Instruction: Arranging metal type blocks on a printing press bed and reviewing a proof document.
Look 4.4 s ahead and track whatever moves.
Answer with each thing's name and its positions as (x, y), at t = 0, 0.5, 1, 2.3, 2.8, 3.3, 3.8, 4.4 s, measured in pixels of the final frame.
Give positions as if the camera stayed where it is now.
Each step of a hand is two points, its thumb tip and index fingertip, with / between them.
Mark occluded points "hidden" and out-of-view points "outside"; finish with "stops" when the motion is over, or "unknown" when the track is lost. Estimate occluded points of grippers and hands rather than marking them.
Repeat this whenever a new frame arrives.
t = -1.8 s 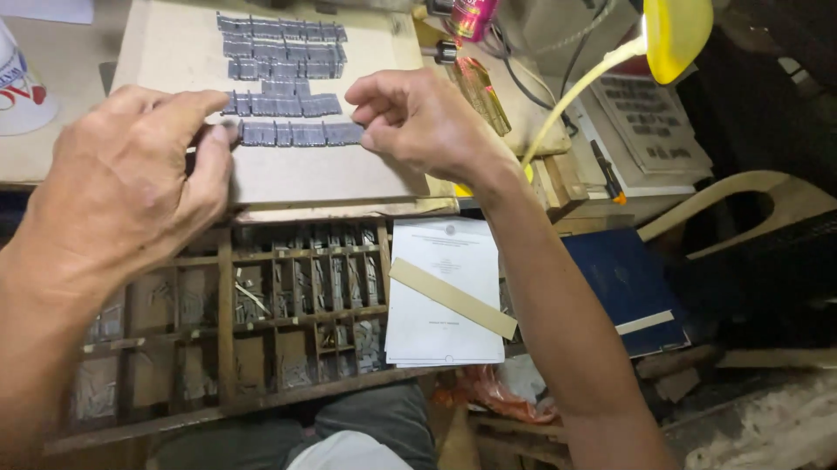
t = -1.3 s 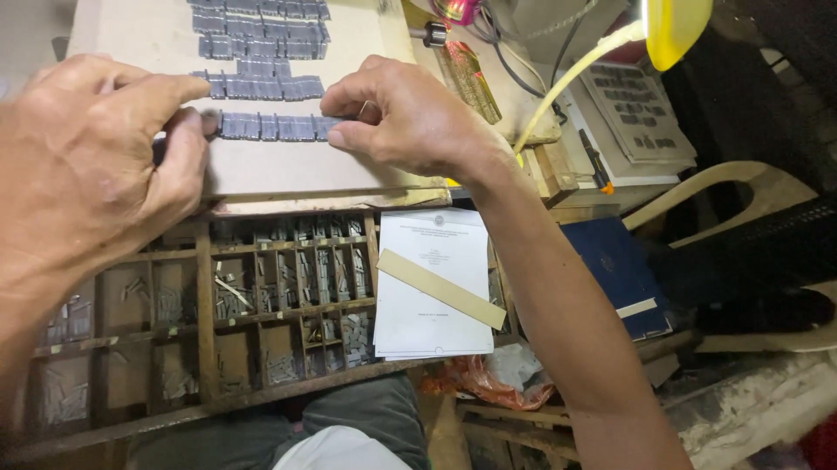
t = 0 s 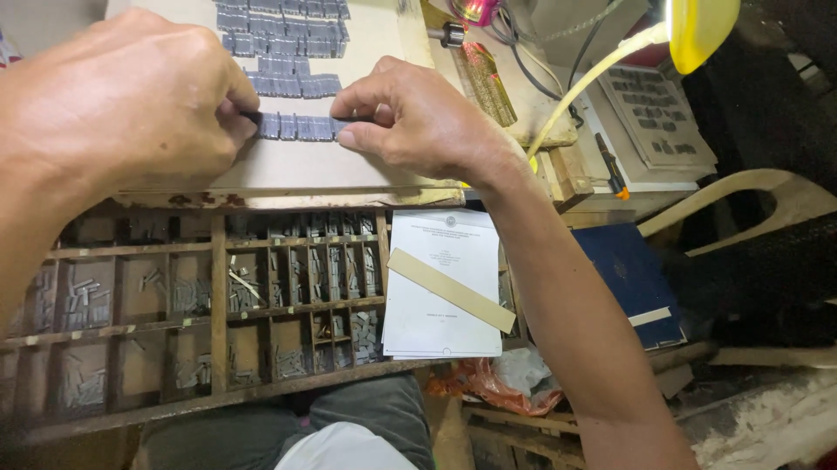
long row of metal type: (290, 127) (308, 141) (293, 140) (262, 139) (255, 143) stops
small block of metal type: (343, 129) hidden hidden (343, 132) (369, 122) stops
left hand: (214, 114)/(235, 150) (258, 137)/(256, 123) (225, 120)/(244, 112) (187, 161)/(204, 132) (356, 319)/(364, 303) (415, 337)/(421, 318) (421, 350)/(422, 316) (422, 347)/(422, 316)
right hand: (342, 136)/(335, 123) (359, 152)/(339, 125) (347, 150)/(322, 122) (341, 134)/(326, 123) (516, 204)/(517, 223) (508, 353)/(510, 358) (507, 246)/(502, 253) (498, 245)/(496, 247)

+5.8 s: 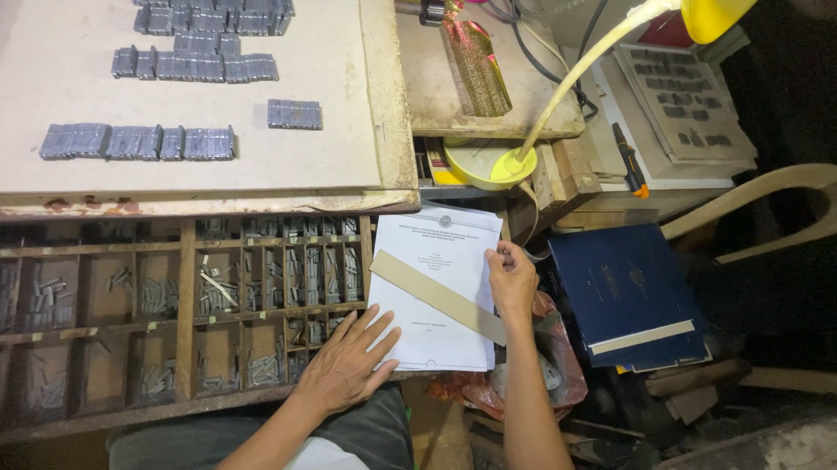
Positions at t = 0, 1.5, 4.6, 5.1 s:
white printed proof sheet: hidden hidden (445, 242) (421, 285)
left hand: (396, 365)/(398, 332) (395, 364)/(397, 331) (367, 336)/(364, 305) (376, 367)/(371, 351)
right hand: (491, 253)/(493, 249) (491, 253)/(493, 250) (499, 208)/(498, 192) (470, 321)/(470, 320)

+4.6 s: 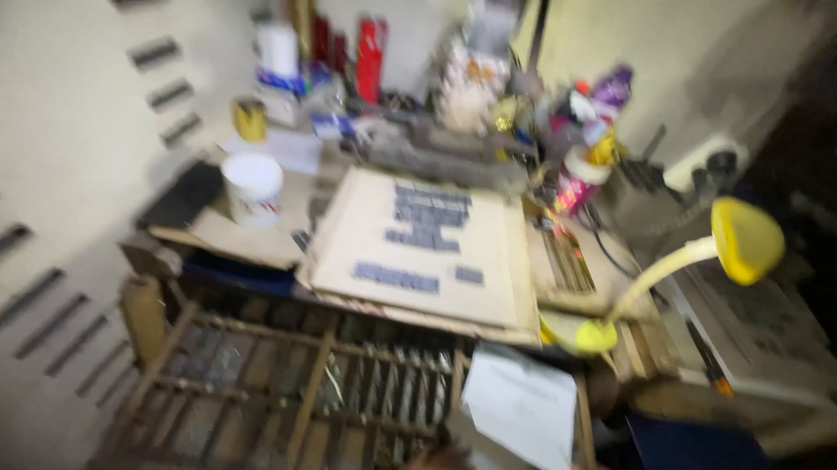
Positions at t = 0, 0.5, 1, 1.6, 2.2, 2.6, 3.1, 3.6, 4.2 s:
white printed proof sheet: (521, 405) (508, 438) stops
left hand: outside/(458, 443) outside outside outside outside outside outside outside outside
right hand: (577, 382)/(578, 366) outside stops

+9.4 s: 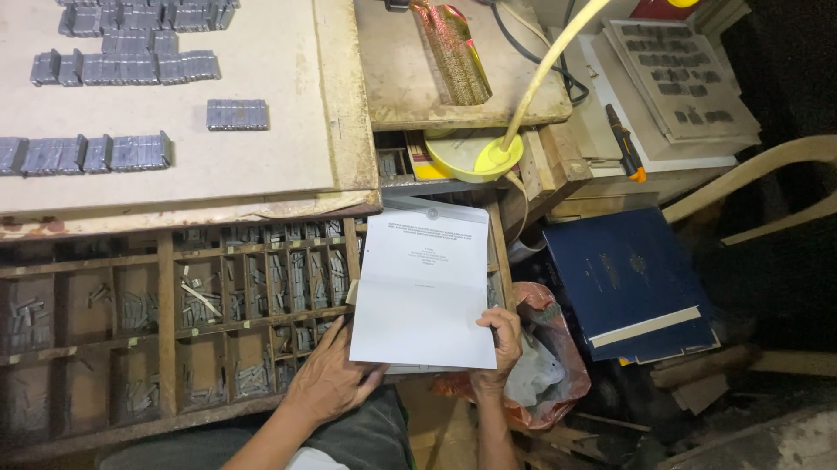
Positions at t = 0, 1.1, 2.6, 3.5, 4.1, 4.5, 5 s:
small block of metal type: (238, 115) (238, 115) (238, 115) (238, 115) (216, 115) (224, 152) (235, 160)
left hand: (383, 372)/(381, 335) (383, 370)/(382, 337) (358, 401)/(375, 345) (361, 366)/(366, 339) (362, 365)/(364, 346) (345, 343)/(351, 320) outside
right hand: (474, 325)/(479, 321) (474, 325)/(479, 321) (495, 259)/(501, 251) (240, 106)/(219, 74) (155, 144)/(181, 104) (153, 173)/(184, 166) (261, 56)/(265, 28)

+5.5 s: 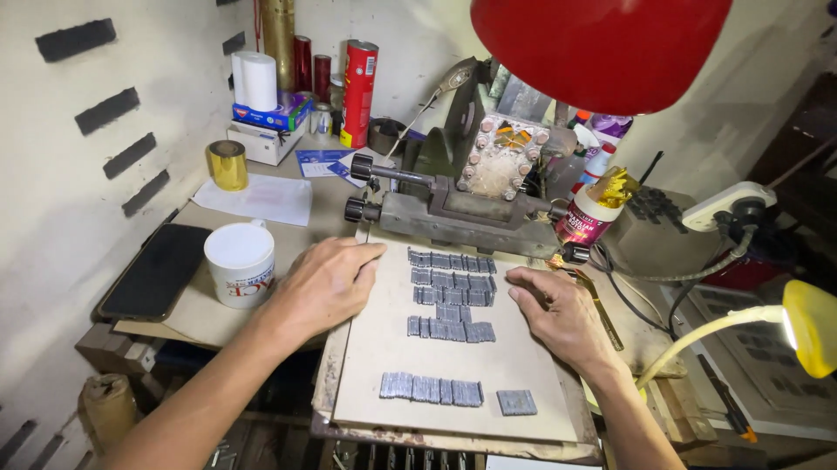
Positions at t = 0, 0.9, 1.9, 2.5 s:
left hand: (372, 271)/(383, 260) (382, 270)/(403, 262) (393, 271)/(403, 271) (392, 285)/(408, 285)
right hand: (514, 289)/(506, 273) (511, 284)/(501, 268) (508, 272)/(498, 263) (507, 294)/(497, 279)

